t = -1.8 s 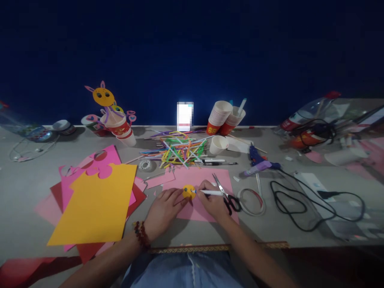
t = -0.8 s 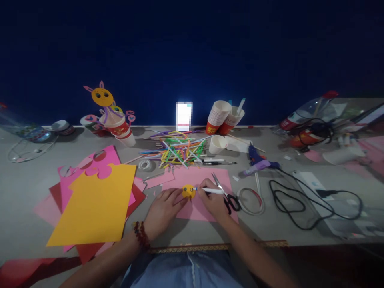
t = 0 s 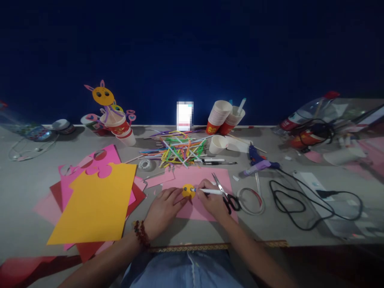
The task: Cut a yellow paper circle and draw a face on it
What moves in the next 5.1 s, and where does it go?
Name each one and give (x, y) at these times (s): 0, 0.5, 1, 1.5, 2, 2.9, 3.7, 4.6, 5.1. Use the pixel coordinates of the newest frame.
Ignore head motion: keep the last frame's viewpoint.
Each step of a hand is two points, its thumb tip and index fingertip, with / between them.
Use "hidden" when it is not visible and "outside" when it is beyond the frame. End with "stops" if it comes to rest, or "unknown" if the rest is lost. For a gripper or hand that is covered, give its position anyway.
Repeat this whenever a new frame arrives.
white marker with blue band: (207, 191) (208, 191) (208, 191) (208, 190) (208, 191) (209, 190) (210, 190) (212, 190) (208, 209)
right hand: (198, 188)/(200, 194) (199, 189)/(201, 194) (200, 188)/(202, 193) (199, 188)/(202, 194) (200, 188)/(201, 193) (200, 187)/(202, 194) (201, 187)/(201, 191) (202, 188)/(200, 187) (198, 206)/(197, 210)

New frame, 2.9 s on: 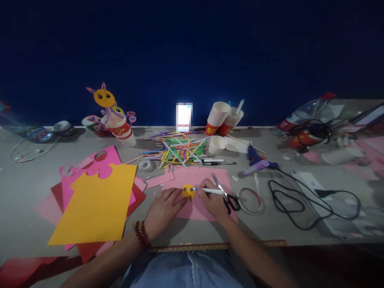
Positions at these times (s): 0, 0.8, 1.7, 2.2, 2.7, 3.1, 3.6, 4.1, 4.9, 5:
white marker with blue band: (209, 190) (210, 190) (211, 190) (207, 209) (205, 223) (207, 221) (202, 190) stops
left hand: (177, 206)/(187, 198) (177, 206)/(188, 198) (175, 201)/(186, 195) (173, 208)/(184, 193) (185, 232)/(193, 216) (188, 226)/(186, 220) (181, 205)/(186, 199) (182, 206)/(185, 200) stops
right hand: (200, 188)/(202, 194) (201, 187)/(201, 192) (202, 188)/(200, 187) (198, 206)/(196, 210) (196, 219)/(195, 224) (200, 216)/(198, 221) (195, 190)/(196, 194) (192, 190)/(193, 194) stops

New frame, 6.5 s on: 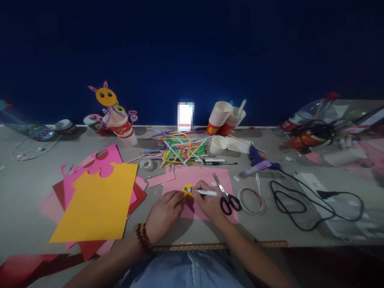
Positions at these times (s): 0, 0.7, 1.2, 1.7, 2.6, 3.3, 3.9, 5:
white marker with blue band: (203, 192) (203, 191) (203, 191) (203, 191) (201, 192) (214, 189) (208, 191) (208, 191)
right hand: (195, 190)/(196, 195) (195, 188)/(196, 193) (195, 188)/(196, 193) (195, 188)/(196, 194) (192, 189)/(194, 194) (204, 186)/(204, 190) (200, 188)/(201, 193) (200, 190)/(202, 195)

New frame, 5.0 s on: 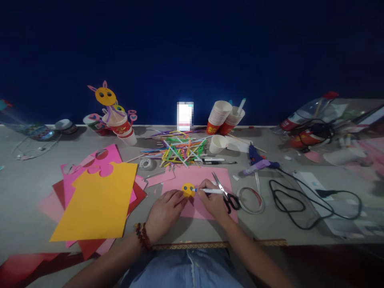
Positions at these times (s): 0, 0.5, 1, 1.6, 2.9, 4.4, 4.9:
white marker with blue band: (208, 190) (209, 190) (209, 190) (212, 190) (211, 224) (231, 168) (222, 174)
left hand: (181, 207)/(188, 199) (181, 207)/(188, 199) (180, 207)/(188, 199) (181, 207)/(188, 199) (192, 226)/(194, 217) (172, 208)/(177, 197) (169, 215)/(178, 201)
right hand: (200, 189)/(201, 194) (202, 187)/(202, 193) (200, 187)/(200, 192) (201, 186)/(201, 190) (196, 219)/(198, 228) (235, 170)/(229, 168) (225, 162)/(222, 163)

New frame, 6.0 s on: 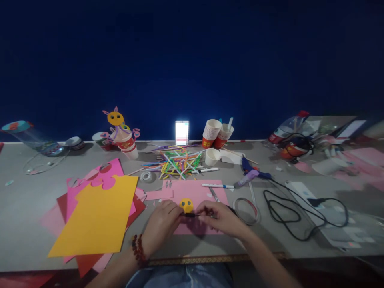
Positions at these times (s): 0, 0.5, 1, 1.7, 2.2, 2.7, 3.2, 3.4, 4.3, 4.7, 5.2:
thin black pen: (198, 214) (201, 213) (217, 195) (200, 199) stops
black pen cap: (187, 214) (187, 218) (184, 221) (183, 226) stops
left hand: (183, 215)/(184, 215) (187, 219)/(187, 221) (182, 221)/(182, 222) (184, 225)/(183, 224) stops
right hand: (199, 218)/(195, 216) (194, 209)/(197, 217) (216, 192)/(212, 193) (191, 200)/(193, 204) stops

